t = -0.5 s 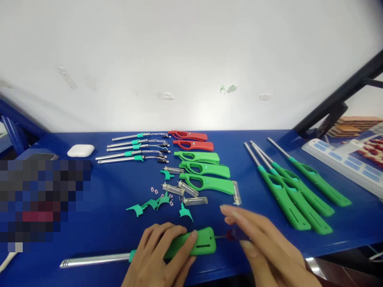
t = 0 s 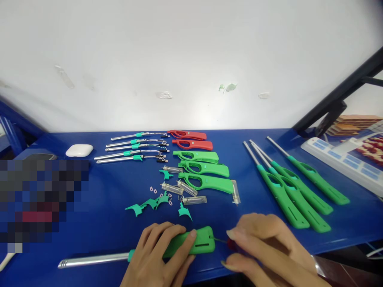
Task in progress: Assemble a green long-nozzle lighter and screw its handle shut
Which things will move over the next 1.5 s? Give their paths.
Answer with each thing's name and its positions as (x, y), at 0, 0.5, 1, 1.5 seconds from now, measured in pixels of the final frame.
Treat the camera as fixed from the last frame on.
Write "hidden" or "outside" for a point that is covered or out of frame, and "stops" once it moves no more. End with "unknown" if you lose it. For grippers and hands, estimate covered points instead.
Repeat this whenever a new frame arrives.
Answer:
small red-handled screwdriver: (231, 233) (233, 232) (231, 230) (241, 206)

